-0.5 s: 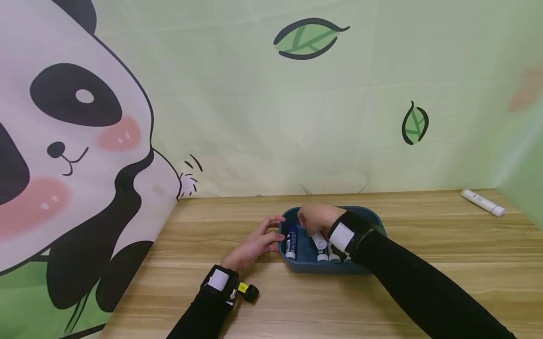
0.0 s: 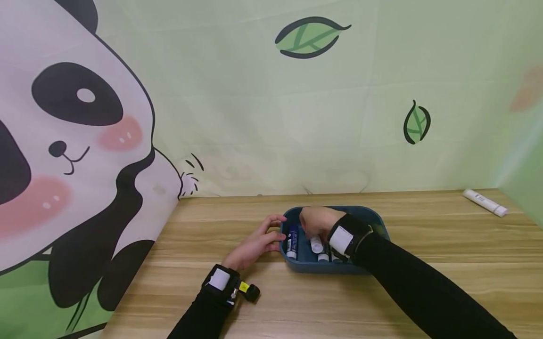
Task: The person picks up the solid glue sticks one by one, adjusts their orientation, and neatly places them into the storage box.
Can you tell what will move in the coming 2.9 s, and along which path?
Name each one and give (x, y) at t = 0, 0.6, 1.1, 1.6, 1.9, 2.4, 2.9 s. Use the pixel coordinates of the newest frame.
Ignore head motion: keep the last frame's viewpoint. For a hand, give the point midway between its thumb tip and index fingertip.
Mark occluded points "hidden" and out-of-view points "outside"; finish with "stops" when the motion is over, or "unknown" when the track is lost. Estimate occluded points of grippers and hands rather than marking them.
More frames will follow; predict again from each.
right hand: (301, 231) (305, 236) (305, 237) (305, 236) (305, 236) (312, 211) (346, 184)

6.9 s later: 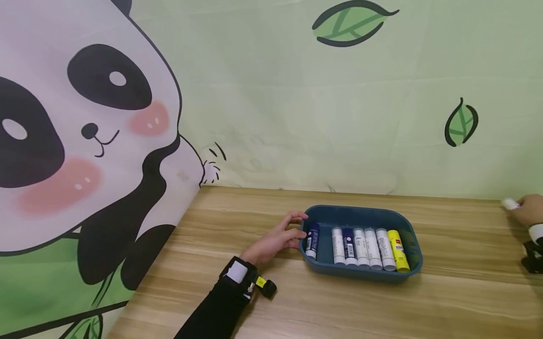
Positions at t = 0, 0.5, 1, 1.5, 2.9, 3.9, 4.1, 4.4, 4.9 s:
white glue stick: hidden hidden (485, 204) (471, 211) (448, 197) (424, 200) (416, 202) (400, 209) (377, 210)

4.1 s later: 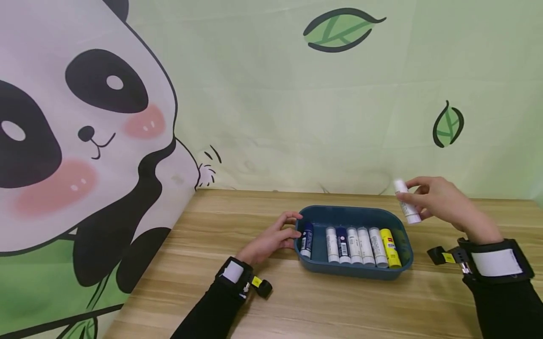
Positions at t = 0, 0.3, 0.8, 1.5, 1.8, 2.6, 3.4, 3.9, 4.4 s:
white glue stick: (406, 202) (391, 209) (369, 210) (339, 227) (336, 232) (323, 233) (326, 241) (322, 248) hidden
right hand: (386, 191) (371, 197) (349, 199) (326, 222) (323, 226) (313, 224) (309, 230) (307, 234) unknown

